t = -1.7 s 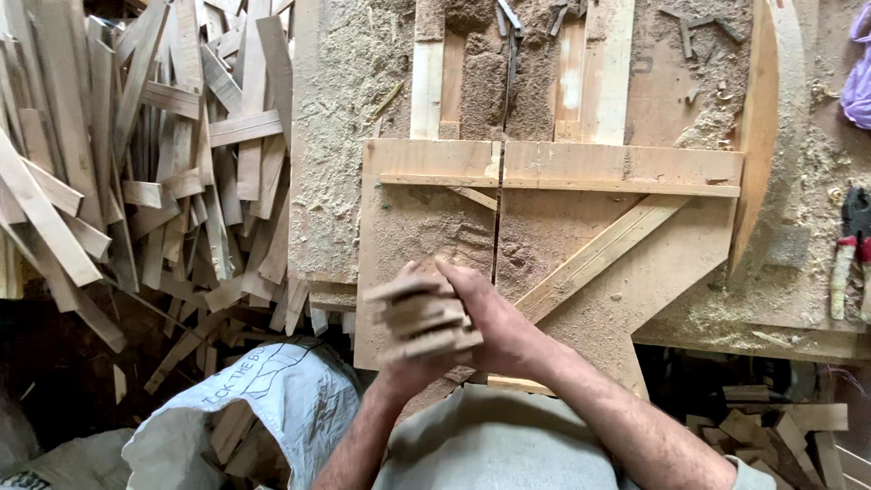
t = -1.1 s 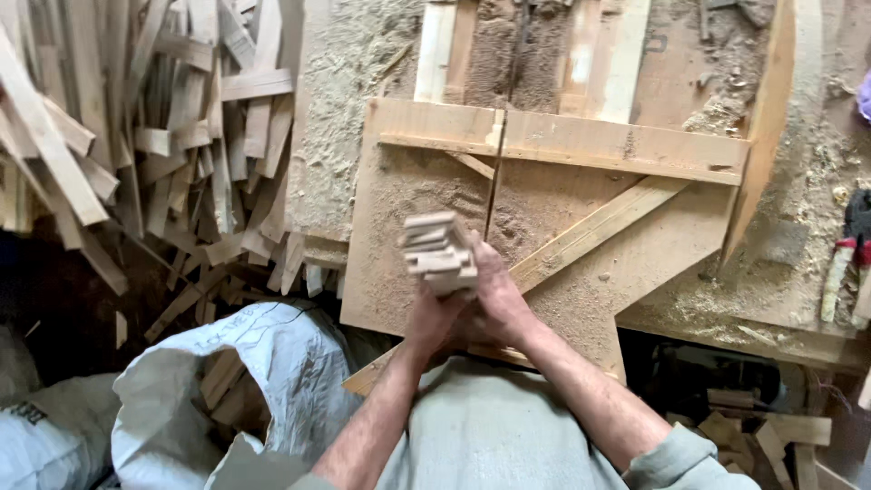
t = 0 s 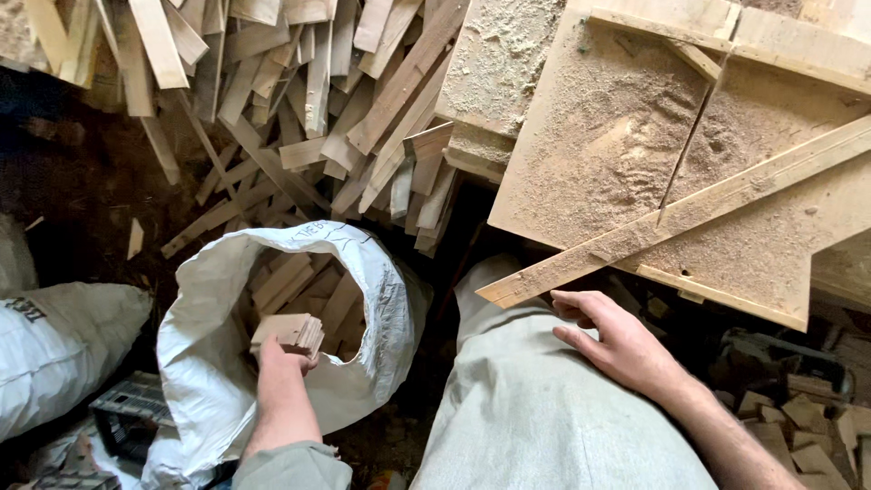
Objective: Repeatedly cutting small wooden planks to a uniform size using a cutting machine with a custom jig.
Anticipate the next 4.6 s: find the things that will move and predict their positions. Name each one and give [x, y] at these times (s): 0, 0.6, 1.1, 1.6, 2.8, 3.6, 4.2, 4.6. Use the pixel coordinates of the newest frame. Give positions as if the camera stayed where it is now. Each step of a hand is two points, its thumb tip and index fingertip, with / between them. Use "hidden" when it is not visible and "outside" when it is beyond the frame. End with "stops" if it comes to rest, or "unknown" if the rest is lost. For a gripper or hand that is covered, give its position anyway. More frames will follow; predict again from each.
wooden sled jig: [708, 157] [708, 157] [708, 157] [708, 157] [708, 157] [708, 157] [731, 106] [748, 59]
right hand: [557, 330]/[554, 293] [626, 311]/[628, 282] outside outside [746, 32]/[757, 29] [726, 45]/[729, 48] [805, 49]/[826, 27] outside

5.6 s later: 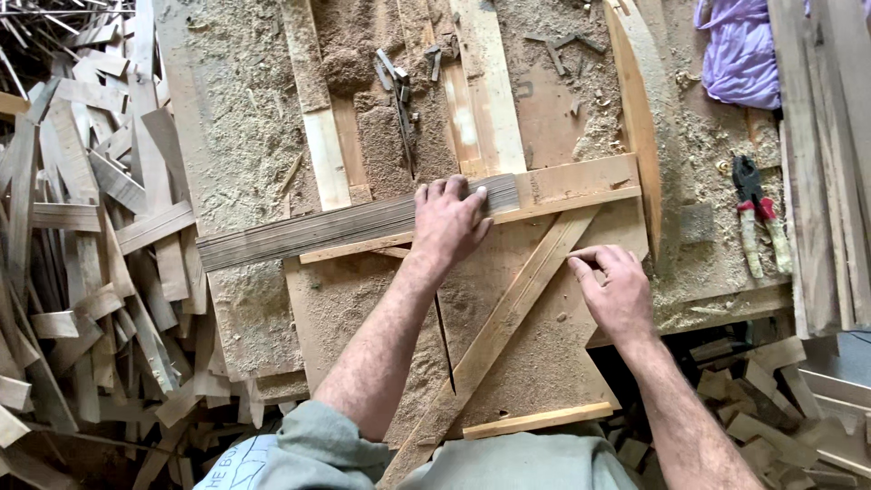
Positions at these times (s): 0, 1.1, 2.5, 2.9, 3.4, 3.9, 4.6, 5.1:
wooden sled jig: [470, 299] [464, 235] [474, 309] [474, 309] [465, 225] [473, 290] [472, 308] [472, 308]
dark grained wooden plank: [359, 223] [353, 157] [430, 218] [426, 218] [409, 129] [373, 205] [485, 199] [496, 202]
short cut wooden piece: hidden hidden hidden hidden hidden [464, 186] [472, 362] [472, 362]
left hand: [484, 226]/[482, 196] [358, 195]/[362, 152] [486, 228]/[486, 205] [397, 264]/[382, 223] [353, 176]/[353, 146] [370, 236]/[365, 204] [480, 224]/[478, 203] [409, 307]/[398, 287]
right hand: [572, 262]/[571, 257] [478, 159]/[462, 116] [509, 257]/[506, 217] [483, 232]/[477, 193] [471, 144]/[461, 103] [476, 179]/[475, 161] [518, 263]/[518, 238] [502, 229]/[493, 188]

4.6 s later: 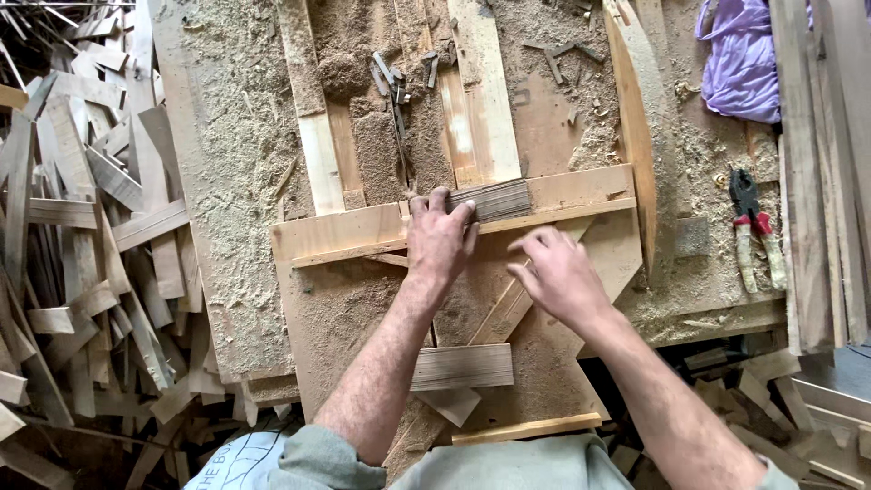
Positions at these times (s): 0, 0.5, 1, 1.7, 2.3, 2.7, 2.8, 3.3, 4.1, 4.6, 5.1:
dark grained wooden plank: [476, 204] [487, 208] [460, 329] [491, 432] outside outside outside hidden hidden hidden hidden
short cut wooden piece: [446, 400] [446, 400] [446, 400] [482, 474] hidden hidden hidden hidden hidden hidden hidden
short cut wooden piece: [459, 366] [459, 366] [459, 368] [453, 428] hidden hidden hidden hidden hidden hidden hidden
pale grained wooden plank: hidden hidden hidden hidden hidden hidden hidden outside outside outside [230, 305]
left hand: [471, 229]/[469, 208] [397, 312]/[386, 292] [417, 389]/[403, 388] [422, 413]/[404, 386] outside/[358, 468] outside outside [347, 487]/[355, 465] [401, 429]/[404, 407] [501, 392]/[507, 368] [226, 368]/[286, 269]
right hand: [507, 270]/[508, 245] [493, 235]/[484, 193] [462, 321]/[473, 321] [517, 428]/[514, 397] outside/[696, 486] [644, 424]/[641, 415] [637, 431]/[637, 421] [788, 421]/[787, 402] outside [854, 417]/outside [526, 431]/[503, 397]

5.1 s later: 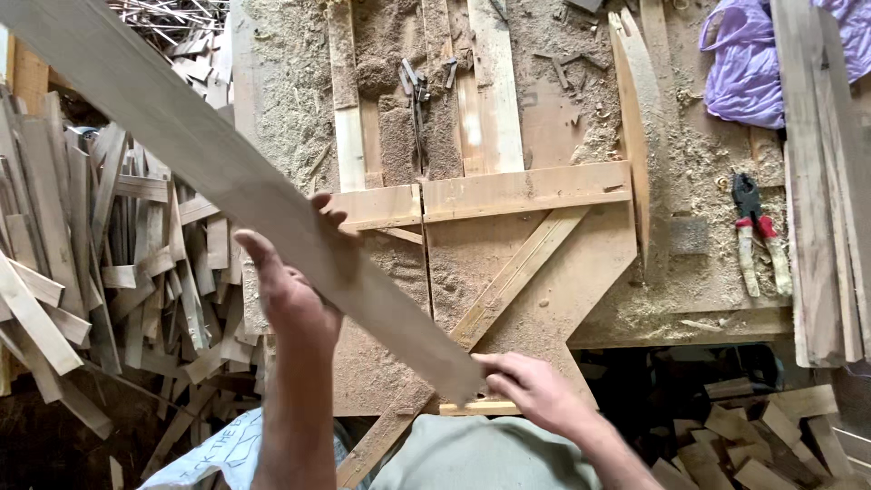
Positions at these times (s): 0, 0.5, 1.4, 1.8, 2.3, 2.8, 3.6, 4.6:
wooden sled jig: [460, 286] [460, 286] [460, 286] [460, 286] [454, 279] [451, 202] [454, 285] [454, 285]
pale grained wooden plank: [245, 191] [249, 285] [254, 214] [249, 208] [245, 200] [247, 135] [245, 205] [341, 201]
left hand: [237, 242]/[294, 192] [302, 305]/[296, 252] [282, 242]/[279, 201] [377, 243]/[387, 197] [374, 236]/[384, 197] [372, 164]/[384, 124] [374, 239]/[385, 199] [480, 209]/[482, 191]
right hand: [494, 379]/[479, 352] [471, 240]/[474, 211] [421, 229]/[415, 206] [426, 231]/[414, 205] [484, 214]/[485, 202] [477, 140]/[480, 128] [441, 199]/[431, 186] [480, 216]/[475, 163]

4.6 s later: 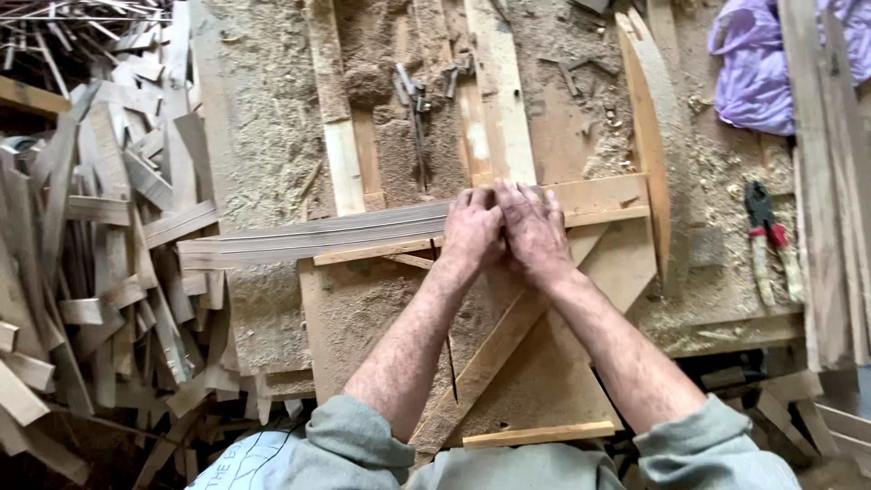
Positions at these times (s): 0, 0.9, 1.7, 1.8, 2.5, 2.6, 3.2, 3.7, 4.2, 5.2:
wooden sled jig: [479, 313] [464, 217] [472, 310] [472, 310] [472, 310] [472, 310] [464, 216] [478, 317] stops
pale grained wooden plank: [357, 235] [350, 140] [353, 235] [372, 234] [415, 225] [413, 225] [397, 129] [356, 234] [377, 242] [468, 221]
short pale wooden piece: hidden hidden hidden hidden hidden hidden hidden [489, 238] [446, 362] [446, 362]
left hand: [501, 231]/[503, 211] [372, 183]/[377, 136] [440, 250]/[440, 217] [457, 247]/[457, 214] [427, 264]/[416, 214] [384, 267]/[381, 218] [364, 178]/[369, 137] [364, 245]/[368, 217] [387, 270]/[404, 234] [486, 230]/[489, 215]
right hand: [505, 241]/[500, 185] [471, 145]/[464, 104] [474, 343]/[474, 327] [484, 344]/[484, 328] [491, 238]/[478, 198] [500, 231]/[477, 197] [486, 137]/[466, 106] [499, 237]/[499, 230] [502, 357]/[501, 350] [506, 259]/[503, 211]

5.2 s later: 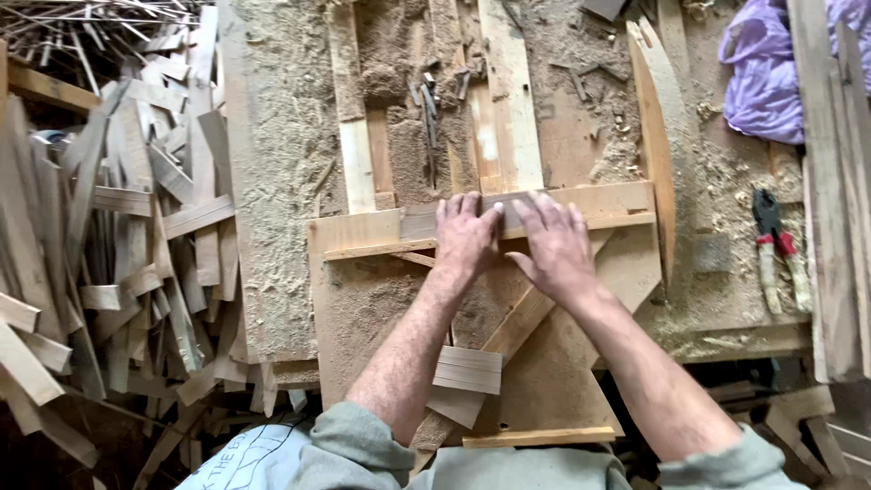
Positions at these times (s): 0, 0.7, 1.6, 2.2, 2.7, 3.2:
wooden sled jig: [483, 313] [481, 266] [490, 305] stops
pale grained wooden plank: [476, 218] [467, 171] [494, 205] [550, 320] [436, 355] [401, 396]
short pale wooden piece: [463, 369] [463, 369] [463, 369] [463, 369] [433, 383] hidden
left hand: [494, 227]/[498, 213] [406, 223]/[404, 191] [414, 261]/[413, 231] [472, 44]/outside [401, 392]/[408, 393] [432, 398]/[395, 386]
right hand: [512, 255]/[511, 207] [496, 188]/[474, 158] [504, 212]/[501, 201] [564, 318]/[562, 310] [439, 369]/[447, 341] [417, 425]/[411, 380]

